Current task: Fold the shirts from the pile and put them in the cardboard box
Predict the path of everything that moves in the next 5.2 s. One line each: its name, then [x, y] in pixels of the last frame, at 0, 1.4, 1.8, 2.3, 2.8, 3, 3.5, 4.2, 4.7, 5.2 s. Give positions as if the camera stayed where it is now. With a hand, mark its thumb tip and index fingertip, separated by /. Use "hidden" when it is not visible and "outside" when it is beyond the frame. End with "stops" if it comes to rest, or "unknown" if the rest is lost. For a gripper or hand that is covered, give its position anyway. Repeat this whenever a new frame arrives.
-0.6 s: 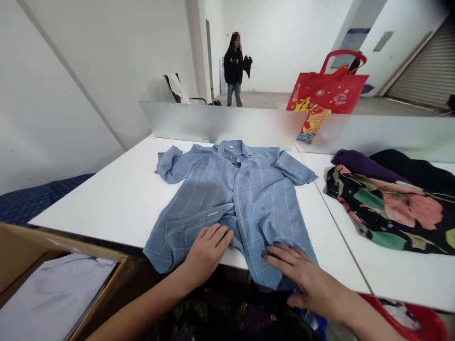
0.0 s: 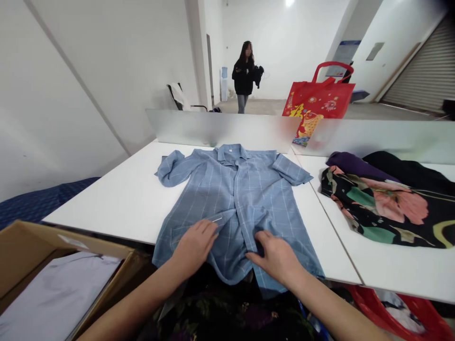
light blue checked shirt: [235, 198] [233, 199] [234, 197] [235, 197] [236, 199] [236, 198] [236, 202] [237, 208] [238, 204] [241, 205]
left hand: [216, 238]/[219, 233] [225, 240]/[223, 237] [194, 219]/[195, 211] [183, 216]/[181, 209] [183, 220]/[181, 210] [191, 223]/[189, 218] [228, 273]/[228, 276] [216, 220]/[216, 220] [185, 200]/[190, 198] [194, 186]/[196, 190]
right hand: [252, 251]/[258, 246] [293, 264]/[283, 257] [292, 257]/[293, 241] [344, 275]/[333, 260] [304, 283]/[292, 260] [298, 277]/[289, 263] [278, 276]/[268, 268] [292, 233]/[290, 233] [291, 205]/[286, 208] unknown

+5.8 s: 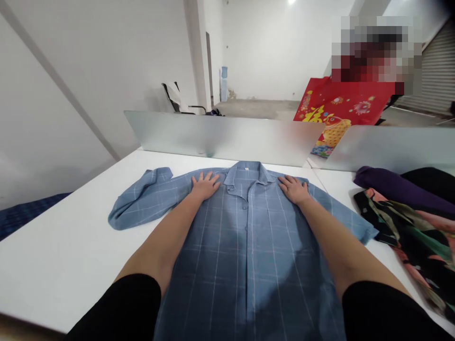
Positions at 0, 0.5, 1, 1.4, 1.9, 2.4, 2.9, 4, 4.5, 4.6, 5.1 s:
light blue checked shirt: [249, 241] [248, 244] [248, 238] [249, 236] [248, 231] [245, 237] [242, 251] [249, 268] [251, 264] [250, 263] [245, 255]
left hand: [218, 183]/[218, 176] [187, 186]/[195, 177] [192, 173]/[194, 173] [223, 199]/[222, 187] [221, 195]/[217, 183] [223, 243]/[226, 223] outside outside outside outside outside
right hand: [280, 184]/[279, 178] [304, 193]/[300, 181] [300, 178]/[298, 179] [249, 182]/[250, 181] [246, 178]/[246, 178] [247, 216]/[247, 203] [302, 321]/[290, 288] [318, 327]/[307, 299] outside/[308, 337] outside outside

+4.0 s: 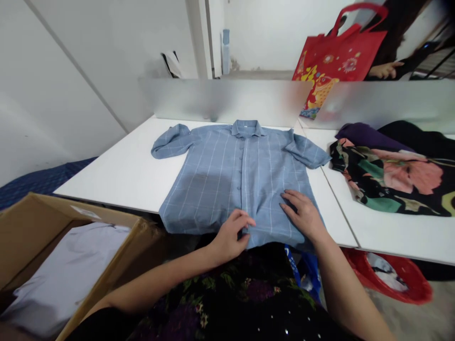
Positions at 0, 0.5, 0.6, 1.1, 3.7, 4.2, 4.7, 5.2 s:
left hand: [245, 235]/[255, 226] [242, 234]/[251, 224] [242, 234]/[250, 224] [243, 237]/[251, 212] [257, 204]/[265, 189] [257, 203]/[265, 189] [258, 199]/[264, 186] [254, 156]/[248, 150]
right hand: [283, 203]/[280, 195] [281, 219]/[276, 208] [295, 220]/[288, 213] [326, 233]/[330, 242] unknown

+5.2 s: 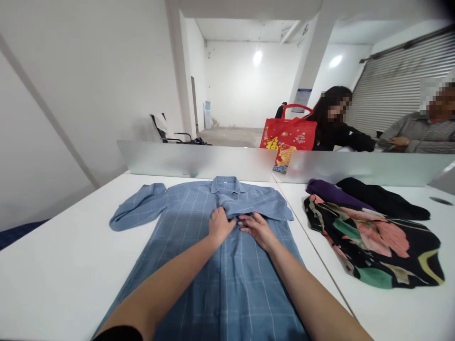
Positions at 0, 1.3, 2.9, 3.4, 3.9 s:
left hand: [232, 218]/[226, 212] [214, 199]/[215, 198] [206, 207]/[206, 201] [154, 202]/[154, 198] unknown
right hand: [246, 221]/[247, 216] [283, 218]/[279, 216] [285, 215]/[283, 211] [266, 214]/[265, 209] [264, 215]/[263, 212]

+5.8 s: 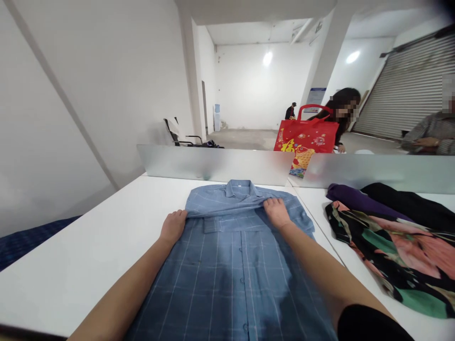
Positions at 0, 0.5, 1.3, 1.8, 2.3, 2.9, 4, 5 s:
light blue checked shirt: [242, 250] [242, 250] [242, 251] [241, 252] [241, 254] [242, 254] [242, 260] [240, 282]
left hand: [183, 217]/[186, 217] [181, 216]/[184, 219] [207, 216]/[206, 207] [206, 216]/[205, 207] [207, 216]/[205, 207] [207, 215]/[205, 206] [140, 299]/[138, 295] outside
right hand: [268, 206]/[266, 207] [298, 220]/[292, 221] [290, 210]/[292, 211] [285, 200]/[287, 203] [292, 199]/[295, 207] [289, 212]/[290, 214] unknown

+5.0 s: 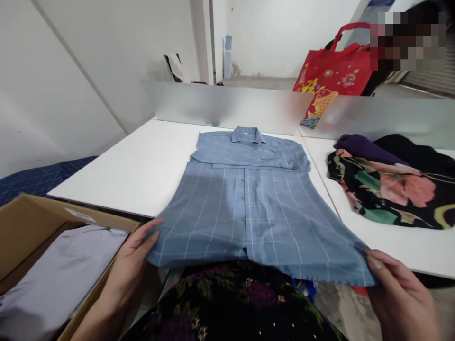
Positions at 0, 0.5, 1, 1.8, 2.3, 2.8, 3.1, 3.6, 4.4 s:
light blue checked shirt: [245, 188] [247, 197] [254, 162] [251, 167] [249, 194] [246, 193] stops
right hand: [366, 259]/[370, 248] [405, 281]/[406, 278] [360, 138]/[353, 137] [303, 174]/[308, 173] [312, 175]/[308, 176] [268, 173]/[265, 175] [268, 169]/[266, 167] [272, 162]/[276, 163] [286, 165]/[285, 164]

